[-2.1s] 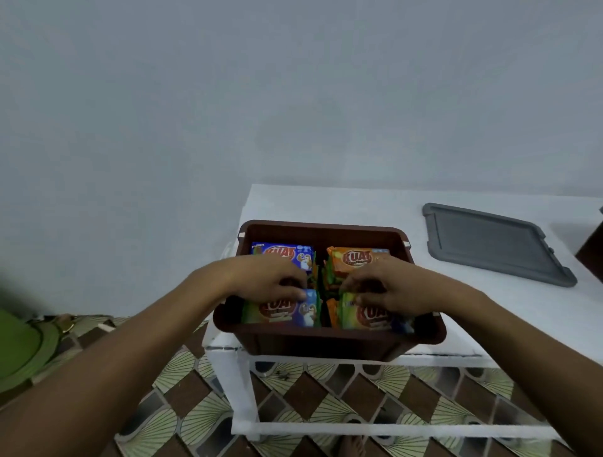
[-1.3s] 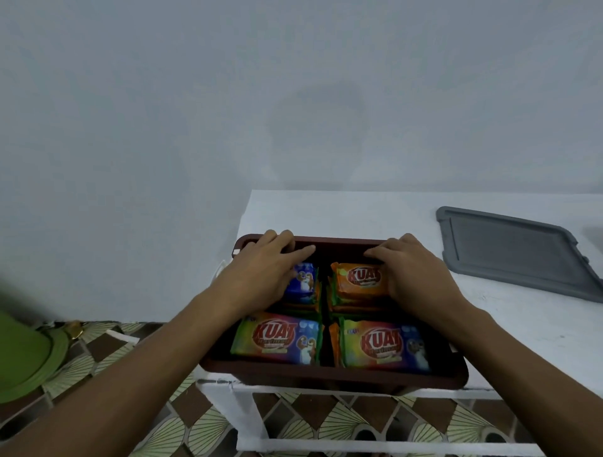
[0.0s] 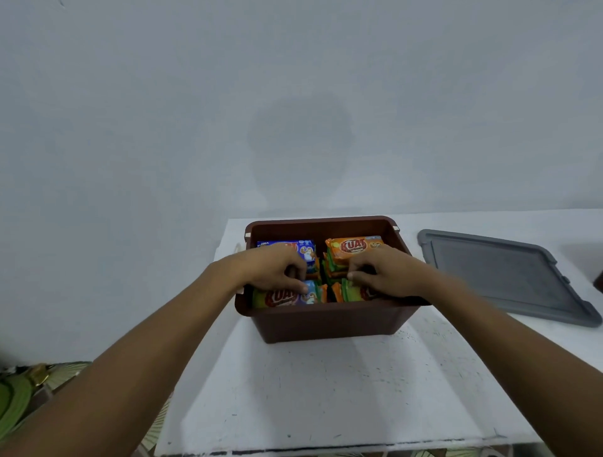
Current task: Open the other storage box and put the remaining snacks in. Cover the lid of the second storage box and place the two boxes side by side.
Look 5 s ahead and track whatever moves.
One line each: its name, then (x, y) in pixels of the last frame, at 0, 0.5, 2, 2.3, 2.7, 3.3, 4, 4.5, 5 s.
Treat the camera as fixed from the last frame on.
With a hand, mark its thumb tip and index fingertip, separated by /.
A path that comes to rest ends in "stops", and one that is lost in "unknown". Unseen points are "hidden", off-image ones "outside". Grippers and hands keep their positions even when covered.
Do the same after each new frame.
grey plastic lid: (502, 275) (502, 275) (502, 275) (502, 275) (502, 275) (502, 275) (498, 290) (516, 266) (437, 240)
left hand: (309, 286)/(303, 284) (312, 278)/(315, 284) (299, 271)/(304, 236) (310, 269)/(327, 254) (310, 274)/(323, 256) (334, 258)/(328, 242) (474, 293)/(443, 266) (506, 259)/(480, 228) (417, 218)/(393, 200)
right hand: (347, 276)/(354, 282) (340, 275)/(345, 288) (331, 266)/(324, 256) (362, 259)/(335, 243) (365, 258)/(349, 247) (434, 245)/(424, 236) (567, 313)/(576, 292) (565, 303)/(568, 281) (516, 256)/(510, 246)

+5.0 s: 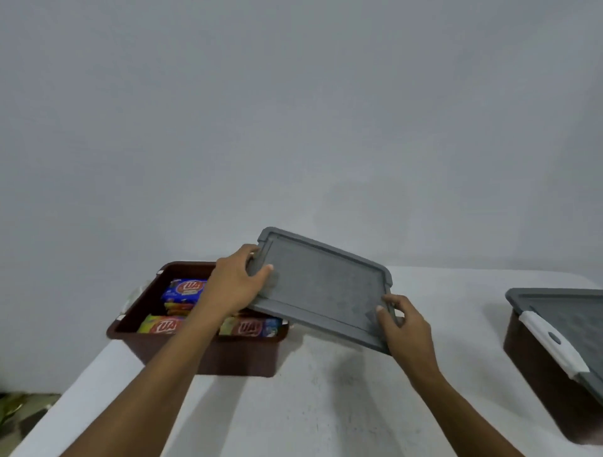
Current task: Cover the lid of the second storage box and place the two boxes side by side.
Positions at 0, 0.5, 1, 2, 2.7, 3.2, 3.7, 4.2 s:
brown plastic storage box: (200, 325) (200, 325) (200, 325) (200, 325) (200, 325) (200, 325) (200, 325) (238, 351)
grey plastic lid: (320, 287) (216, 297) (223, 290) (232, 319) (226, 321) (230, 320) (228, 321) (237, 319)
left hand: (272, 263)/(262, 248) (146, 288)/(145, 283) (164, 289)/(162, 290) (159, 320)/(162, 298) (150, 301)/(157, 302) (162, 297)/(151, 281) (157, 292)/(159, 283) (164, 294)/(172, 279)
right hand: (379, 307)/(382, 298) (277, 291)/(292, 274) (276, 284)/(287, 303) (289, 311)/(305, 309) (290, 314)/(304, 317) (300, 327)/(298, 328) (302, 307)/(313, 304) (310, 306)/(317, 295)

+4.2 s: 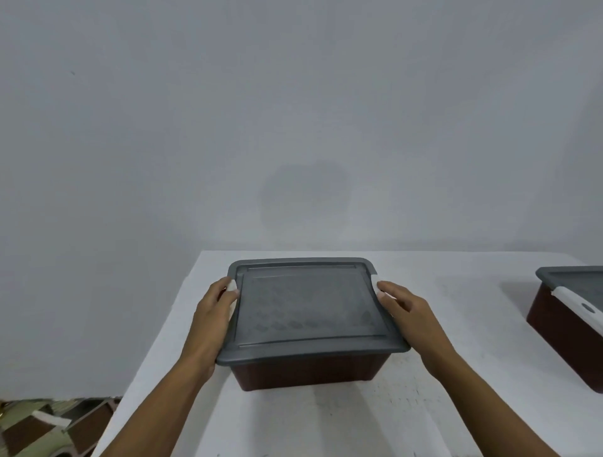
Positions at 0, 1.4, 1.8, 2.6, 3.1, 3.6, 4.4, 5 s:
brown plastic storage box: (309, 337) (385, 266) (371, 251) (362, 254) (352, 256) stops
grey plastic lid: (307, 306) (369, 250) (363, 235) (362, 230) stops
brown storage box with grey lid: (572, 320) (572, 320) (572, 320) (572, 320) outside (560, 325) (555, 323) (581, 325)
left hand: (231, 286)/(231, 270) (323, 237)/(324, 232) (321, 227)/(324, 221) (395, 262)/(374, 246) outside/(562, 286) (494, 289)/(495, 280) (510, 288)/(465, 303) (561, 310)/(493, 286)
right hand: (381, 290)/(378, 279) (441, 251)/(425, 251) (429, 231)/(414, 236) (504, 265)/(496, 254) outside outside outside outside

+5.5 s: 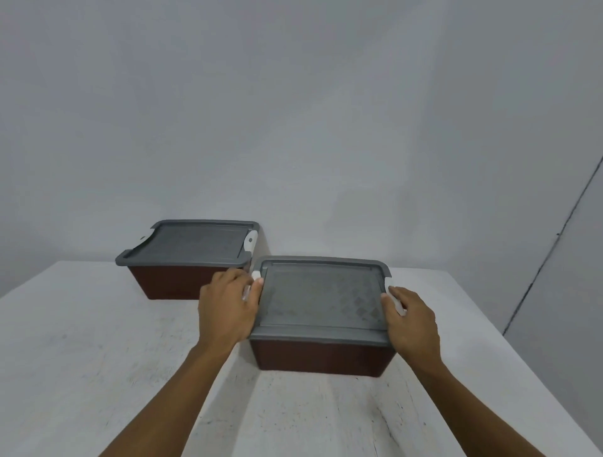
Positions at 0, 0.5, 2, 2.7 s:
brown storage box with grey lid: (322, 313) (315, 286) (306, 261) (303, 253)
left hand: (258, 278)/(253, 284) (276, 270)/(267, 271) (212, 259)/(207, 240) (218, 260)/(219, 253)
right hand: (384, 293)/(392, 286) (371, 269)/(375, 264) (346, 252)/(360, 242) (273, 266)/(284, 258)

